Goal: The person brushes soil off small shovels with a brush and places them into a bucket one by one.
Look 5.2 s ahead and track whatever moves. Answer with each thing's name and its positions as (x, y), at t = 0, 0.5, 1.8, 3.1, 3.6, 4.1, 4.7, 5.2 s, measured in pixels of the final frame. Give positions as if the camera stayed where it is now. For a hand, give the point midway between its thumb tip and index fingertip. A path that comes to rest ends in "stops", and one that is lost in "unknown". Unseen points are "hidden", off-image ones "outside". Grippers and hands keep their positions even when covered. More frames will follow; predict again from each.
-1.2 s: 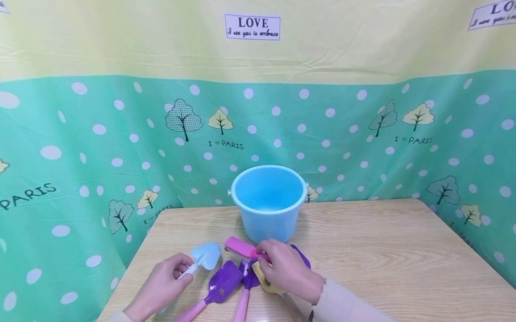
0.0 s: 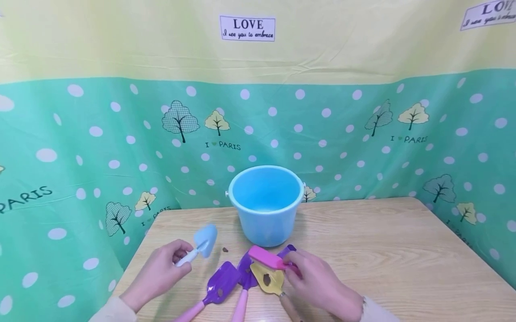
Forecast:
light blue toy shovel: (200, 247) (200, 222) (265, 188) hidden hidden hidden hidden hidden
pink scrub brush: (272, 261) (282, 263) (299, 263) (303, 265) stops
left hand: (186, 262) (186, 236) (250, 193) unknown
right hand: (281, 271) (292, 273) (306, 276) (309, 279) (309, 280) (314, 281) (316, 278) (315, 277)

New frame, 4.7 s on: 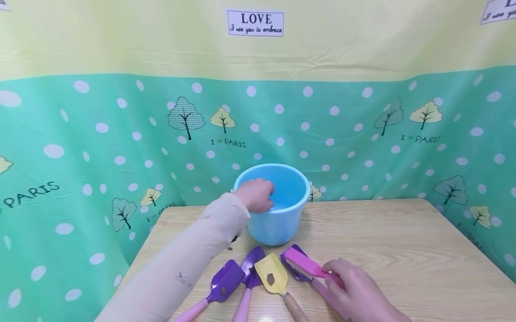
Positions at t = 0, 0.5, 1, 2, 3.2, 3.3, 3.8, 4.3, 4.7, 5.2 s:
pink scrub brush: (310, 267) (310, 266) (308, 265) (306, 266) (303, 266) (303, 266) (301, 266) (299, 265) (292, 263) (265, 266)
left hand: (265, 202) (258, 199) (245, 216) (222, 270) (202, 299) (201, 301) (201, 307) (202, 308) (200, 307) (199, 297)
right hand: (322, 280) (321, 279) (319, 278) (314, 279) (312, 279) (312, 279) (311, 279) (309, 278) (302, 275) (273, 277)

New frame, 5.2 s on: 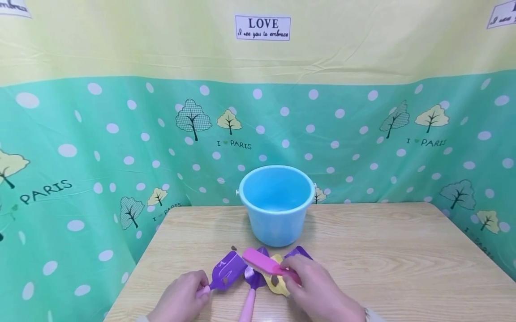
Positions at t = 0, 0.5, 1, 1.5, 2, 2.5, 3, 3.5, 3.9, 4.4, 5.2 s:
pink scrub brush: (269, 266) (242, 263) (230, 267) (227, 273) (229, 272) (238, 261) (243, 256) (236, 254) (228, 273) (234, 266) (248, 251)
right hand: (278, 277) (250, 273) (236, 278) (232, 286) (235, 284) (243, 273) (249, 264) (242, 264) (234, 284) (241, 279) (252, 262)

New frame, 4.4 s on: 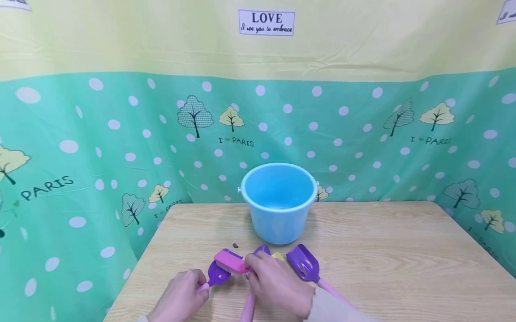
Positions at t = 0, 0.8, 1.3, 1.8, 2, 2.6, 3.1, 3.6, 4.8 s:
pink scrub brush: (235, 264) (250, 249) (256, 247) (259, 244) (259, 244) (252, 245) (237, 254) (229, 262) (250, 249)
left hand: (201, 293) (203, 293) (204, 295) (206, 291) (208, 291) (209, 287) (210, 286) stops
right hand: (243, 278) (254, 260) (261, 257) (265, 254) (264, 254) (258, 256) (245, 264) (238, 272) (254, 258)

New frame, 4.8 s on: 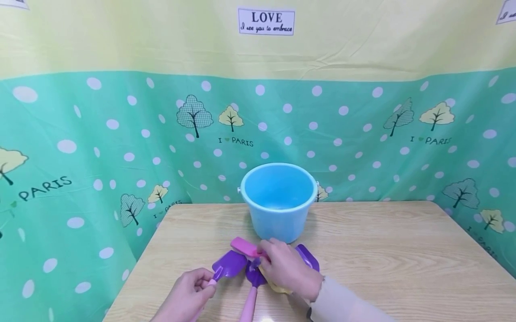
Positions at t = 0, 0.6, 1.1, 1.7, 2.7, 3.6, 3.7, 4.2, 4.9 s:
purple square shovel with pink handle: (222, 272) (220, 270) (219, 272) (219, 270) (221, 268) (223, 266) (223, 265) (221, 258) (215, 242)
pink scrub brush: (250, 250) (232, 252) (232, 262) (243, 252) (252, 247) (264, 254) (266, 253) (283, 256) (307, 261)
left hand: (213, 289) (214, 286) (213, 286) (211, 286) (212, 284) (214, 281) (214, 279) (213, 272) (208, 257)
right hand: (254, 258) (242, 263) (240, 274) (249, 263) (258, 257) (272, 263) (275, 265) (292, 269) (315, 275)

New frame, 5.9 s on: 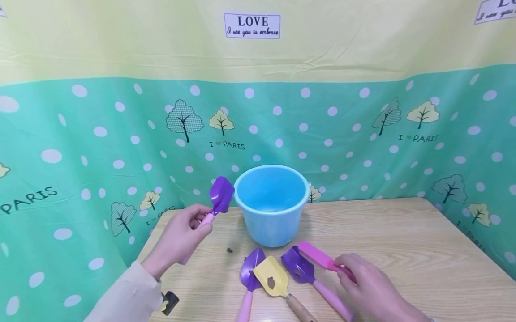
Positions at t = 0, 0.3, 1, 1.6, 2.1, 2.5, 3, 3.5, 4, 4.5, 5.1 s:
purple square shovel with pink handle: (217, 207) (229, 200) (253, 193) (266, 193) (272, 199) (274, 205) (276, 208) (275, 209) (270, 209) stops
left hand: (208, 221) (220, 211) (245, 198) (251, 204) (260, 201) (267, 204) (269, 204) (266, 206) (257, 196) (254, 194) (250, 215)

